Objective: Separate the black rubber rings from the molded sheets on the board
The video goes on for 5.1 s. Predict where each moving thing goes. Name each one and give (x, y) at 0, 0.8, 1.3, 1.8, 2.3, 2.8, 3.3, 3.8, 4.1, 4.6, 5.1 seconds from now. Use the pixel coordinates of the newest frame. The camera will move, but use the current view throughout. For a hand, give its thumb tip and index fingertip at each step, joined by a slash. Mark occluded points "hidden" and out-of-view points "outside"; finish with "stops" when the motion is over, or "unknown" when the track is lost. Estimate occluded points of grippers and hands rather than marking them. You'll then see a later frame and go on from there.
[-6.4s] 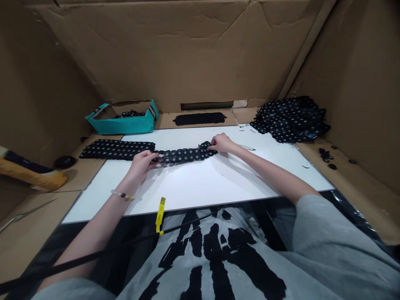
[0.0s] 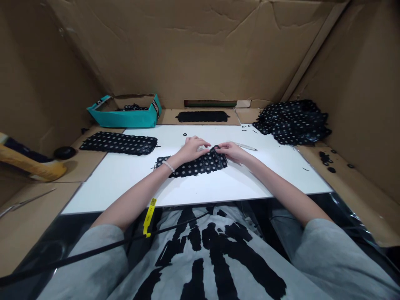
small black rubber ring: hidden hidden hidden hidden hidden hidden hidden hidden hidden (208, 144) (184, 135)

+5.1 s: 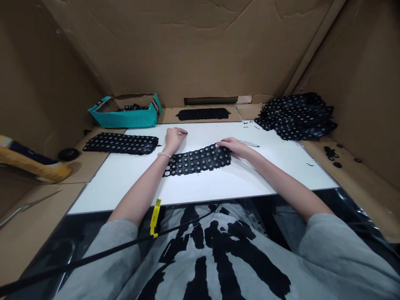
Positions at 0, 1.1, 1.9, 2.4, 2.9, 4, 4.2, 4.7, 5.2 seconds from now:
black perforated rubber sheet: (198, 160) (198, 160) (202, 160) (201, 158) (202, 158) (201, 159) (203, 157) (206, 160) (205, 157)
left hand: (184, 134)/(187, 133) (190, 134)/(192, 132) (215, 150)/(214, 148) (182, 132)/(184, 131) (182, 135)/(183, 130) (182, 130)/(183, 125) (201, 142)/(202, 142) (213, 152)/(209, 148) (205, 145)/(205, 145)

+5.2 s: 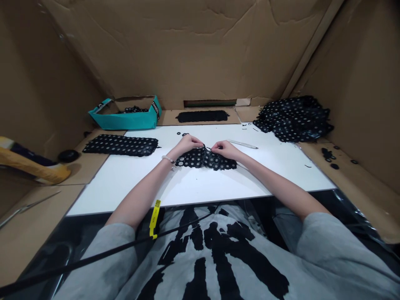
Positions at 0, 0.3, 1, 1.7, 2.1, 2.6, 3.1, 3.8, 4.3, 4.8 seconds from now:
left hand: (204, 146)/(204, 147) (185, 133)/(186, 133) (180, 135)/(180, 134) (184, 138)/(185, 139) (186, 137)/(187, 137) (207, 150)/(207, 149) (209, 150)/(209, 150) (184, 134)/(187, 130) (182, 132)/(182, 127) (205, 148)/(206, 150)

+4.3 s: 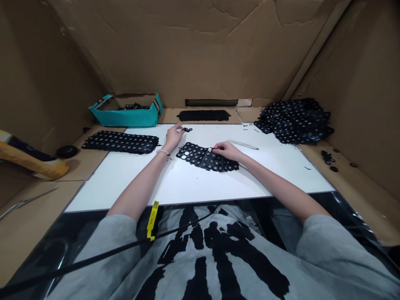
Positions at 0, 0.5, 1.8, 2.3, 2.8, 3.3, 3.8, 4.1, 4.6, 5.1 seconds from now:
left hand: (183, 131)/(183, 125) (206, 148)/(206, 149) (181, 131)/(180, 124) (209, 150)/(207, 149) (181, 131)/(179, 123) (190, 136)/(190, 133) (204, 148)/(204, 145) (196, 139)/(193, 140) (189, 134)/(188, 128) (199, 146)/(199, 143)

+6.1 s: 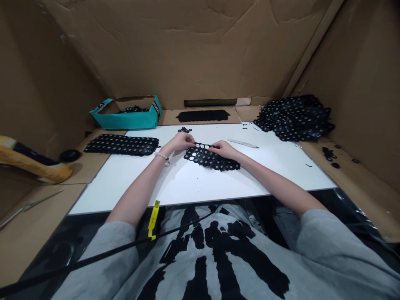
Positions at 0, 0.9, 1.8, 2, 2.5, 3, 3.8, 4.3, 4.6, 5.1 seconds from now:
left hand: (195, 145)/(192, 144) (198, 150)/(198, 145) (193, 147)/(192, 149) (195, 147)/(194, 149) (189, 137)/(186, 138) (195, 136)/(193, 137) (176, 131)/(173, 129) (179, 128)/(178, 122) (199, 145)/(201, 137) (197, 140)/(196, 135)

